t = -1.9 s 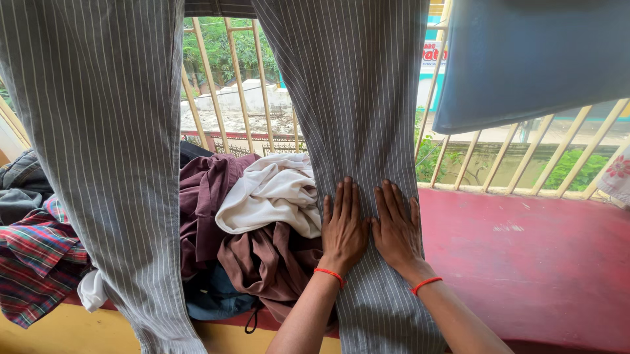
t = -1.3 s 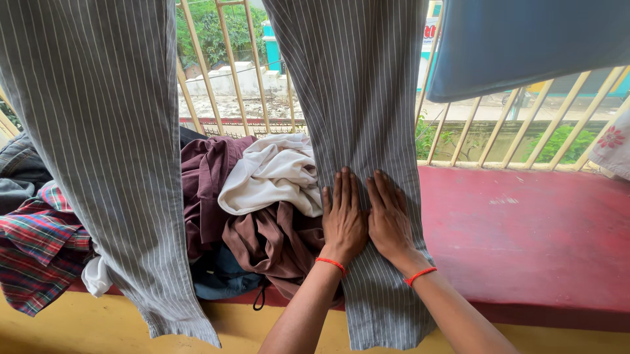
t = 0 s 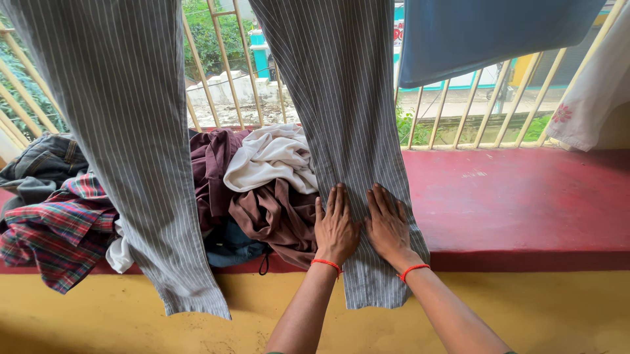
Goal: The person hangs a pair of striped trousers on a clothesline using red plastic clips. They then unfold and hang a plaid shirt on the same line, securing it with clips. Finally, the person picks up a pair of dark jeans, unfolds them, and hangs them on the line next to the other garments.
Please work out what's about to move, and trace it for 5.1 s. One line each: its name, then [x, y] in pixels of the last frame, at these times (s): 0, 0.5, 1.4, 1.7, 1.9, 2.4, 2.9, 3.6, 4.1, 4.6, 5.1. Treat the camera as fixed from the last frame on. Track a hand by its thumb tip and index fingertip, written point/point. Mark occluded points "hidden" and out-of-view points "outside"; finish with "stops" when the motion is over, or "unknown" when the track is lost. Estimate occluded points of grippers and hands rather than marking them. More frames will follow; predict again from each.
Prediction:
grey striped trousers: [335, 74] [369, 106] [382, 136] [409, 168] stops
left hand: [360, 221]/[344, 189] [381, 269]/[368, 237] [433, 282]/[413, 241] [487, 278]/[465, 237] [532, 274]/[508, 233] [603, 255]/[574, 219] [621, 224]/[591, 194] outside/[611, 167] [624, 186]/[616, 169] [627, 188]/[607, 178] [625, 191]/[605, 168]
right hand: [368, 218]/[371, 190] [396, 269]/[398, 238] [462, 284]/[463, 245] [520, 287]/[522, 246] [573, 285]/[574, 243] outside outside outside outside outside outside

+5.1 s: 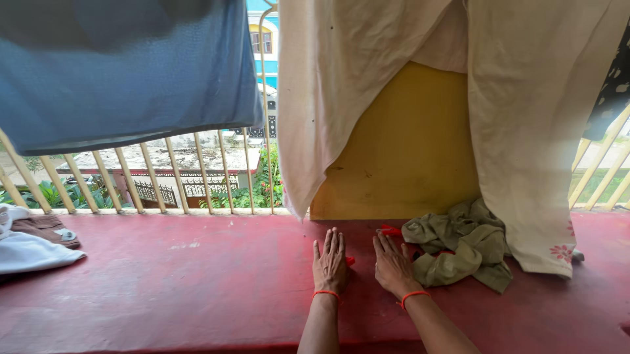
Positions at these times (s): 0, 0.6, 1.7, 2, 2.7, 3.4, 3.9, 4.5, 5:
red plastic clip: [349, 261] [216, 306] outside outside outside outside outside outside outside
left hand: [353, 258]/[339, 232] [273, 292]/[261, 254] [99, 345]/[104, 295] [39, 303]/[46, 261] outside outside outside outside outside
right hand: [381, 261]/[377, 235] [308, 292]/[305, 260] [133, 353]/[137, 304] [62, 313]/[66, 264] outside outside outside outside outside

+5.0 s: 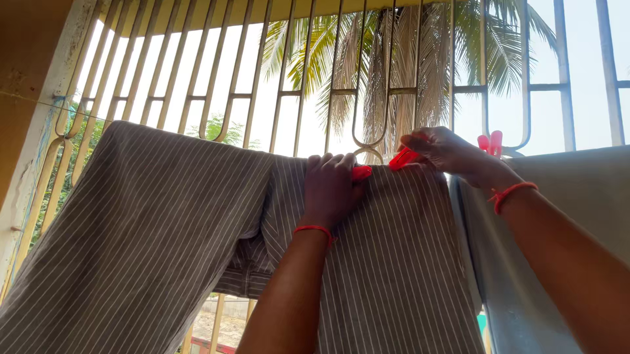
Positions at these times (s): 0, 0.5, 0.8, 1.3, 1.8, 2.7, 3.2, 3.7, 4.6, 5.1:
grey striped trousers: [256, 246] [250, 240] [253, 236] [258, 234] [257, 231] [308, 224] [315, 224] [309, 224] [301, 225] [303, 225]
red plastic clip: [405, 157] [396, 145] [405, 128] [397, 142] [406, 137] stops
red plastic clip: [360, 173] [371, 140] [370, 133] [364, 130] [352, 125] [329, 87] [298, 104] [272, 132] [244, 136] [248, 141]
left hand: [364, 177]/[353, 165] [375, 144]/[362, 149] [381, 144]/[373, 145] [376, 139]/[369, 143] [373, 124]/[364, 133] [346, 88]/[343, 92] [231, 129]/[224, 136] [218, 138]/[215, 144] [224, 157]/[218, 130] [226, 157]/[222, 133]
right hand: [407, 139]/[403, 154] [405, 129]/[399, 131] [413, 110]/[409, 105] [393, 128]/[387, 122] [372, 140]/[392, 91] [424, 46]/[424, 60] [292, 121]/[296, 98] [272, 139]/[284, 123] [255, 146]/[252, 124] [260, 134]/[260, 131]

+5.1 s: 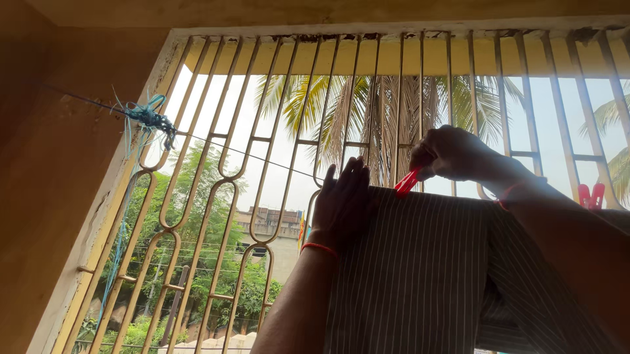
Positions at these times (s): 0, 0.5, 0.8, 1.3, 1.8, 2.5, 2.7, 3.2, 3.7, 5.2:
grey striped trousers: [468, 280] [465, 284] [456, 297] [436, 310] [486, 315] outside outside outside outside outside
red plastic clip: [408, 182] [397, 179] [385, 185] [385, 185] [385, 185] [385, 185] [385, 185] hidden hidden hidden
left hand: [376, 197]/[364, 169] [369, 199]/[356, 167] [357, 200]/[345, 169] [360, 211]/[339, 171] [420, 253]/[385, 196] outside/[428, 294] outside outside outside unknown
right hand: [420, 175]/[416, 172] [404, 177]/[396, 157] [436, 233]/[441, 197] [441, 260]/[446, 225] [494, 267]/[502, 226] outside/[492, 337] outside outside outside unknown

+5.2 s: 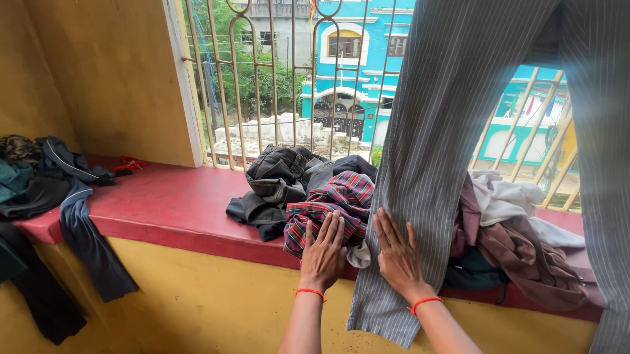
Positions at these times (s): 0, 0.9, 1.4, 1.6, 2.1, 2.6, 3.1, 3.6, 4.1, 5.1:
red plaid shirt: [330, 208] [330, 208] [334, 208] [319, 196] [271, 154] [287, 195] [353, 301] [424, 314] [428, 318] outside
left hand: [343, 249]/[340, 216] [334, 202]/[319, 182] [337, 220]/[325, 200] [324, 204]/[318, 201] [263, 142]/[269, 141] [241, 189]/[246, 184] [315, 260]/[303, 258] [364, 242]/[360, 205] [337, 174]/[339, 173] [272, 180]/[264, 176]
right hand: [386, 249]/[377, 216] [349, 211]/[361, 190] [355, 170]/[355, 172] [351, 151]/[351, 153] [378, 102]/[379, 102] [425, 129]/[418, 127] [426, 200]/[423, 190] [460, 162]/[456, 156] [500, 156]/[486, 148] [444, 148]/[444, 156]

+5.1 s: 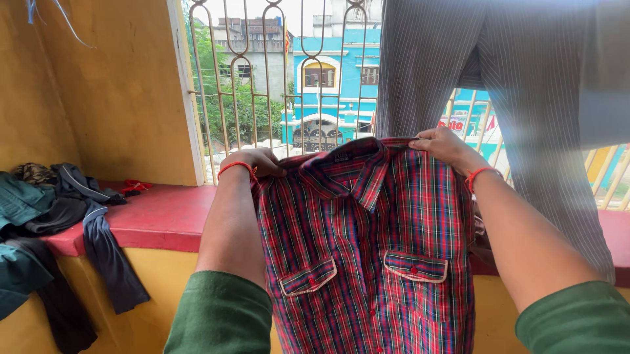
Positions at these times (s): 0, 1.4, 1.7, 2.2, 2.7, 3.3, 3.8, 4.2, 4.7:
red plaid shirt: [364, 251] [345, 200] [329, 170] [338, 132] [328, 91] [317, 37] [311, 50] [300, 59] [291, 54]
left hand: [284, 174]/[275, 172] [244, 90]/[241, 85] [247, 58]/[243, 61] [245, 9]/[240, 6] [266, 7]/outside outside outside outside outside
right hand: [409, 143]/[410, 150] [409, 78]/[414, 73] [409, 41]/[413, 42] [400, 14]/outside [372, 11]/outside outside outside outside outside

